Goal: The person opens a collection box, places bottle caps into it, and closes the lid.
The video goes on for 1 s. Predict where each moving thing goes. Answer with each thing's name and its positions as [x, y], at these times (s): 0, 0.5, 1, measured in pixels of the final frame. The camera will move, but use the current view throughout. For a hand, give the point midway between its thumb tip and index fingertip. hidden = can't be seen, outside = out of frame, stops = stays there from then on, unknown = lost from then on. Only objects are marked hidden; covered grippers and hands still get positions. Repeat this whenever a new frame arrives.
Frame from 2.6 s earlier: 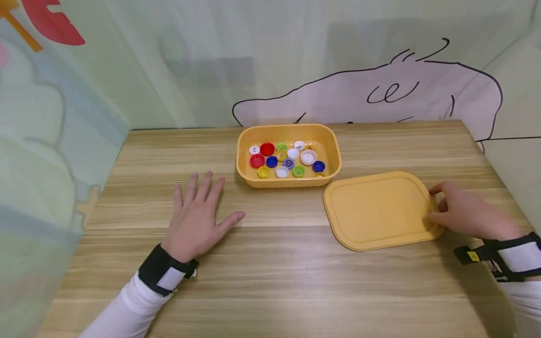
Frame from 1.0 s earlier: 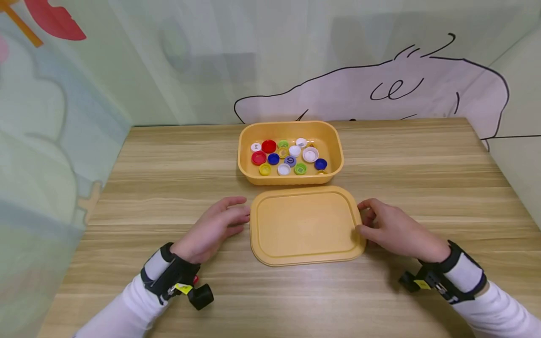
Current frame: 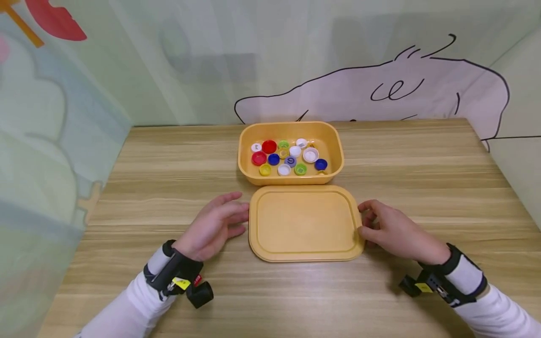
left hand: [250, 199] [259, 211] unknown

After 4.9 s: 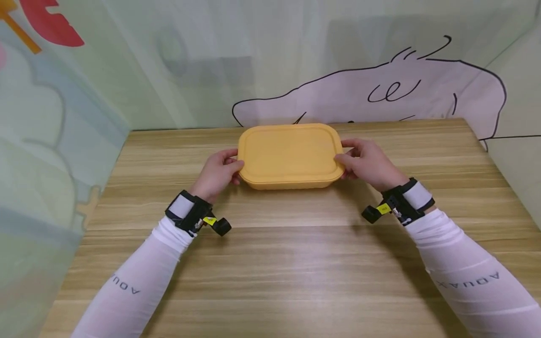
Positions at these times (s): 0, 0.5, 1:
yellow plastic lid: [291, 153] [296, 165] hidden
yellow plastic box: [290, 186] [295, 199] hidden
right hand: [341, 151] [348, 161] unknown

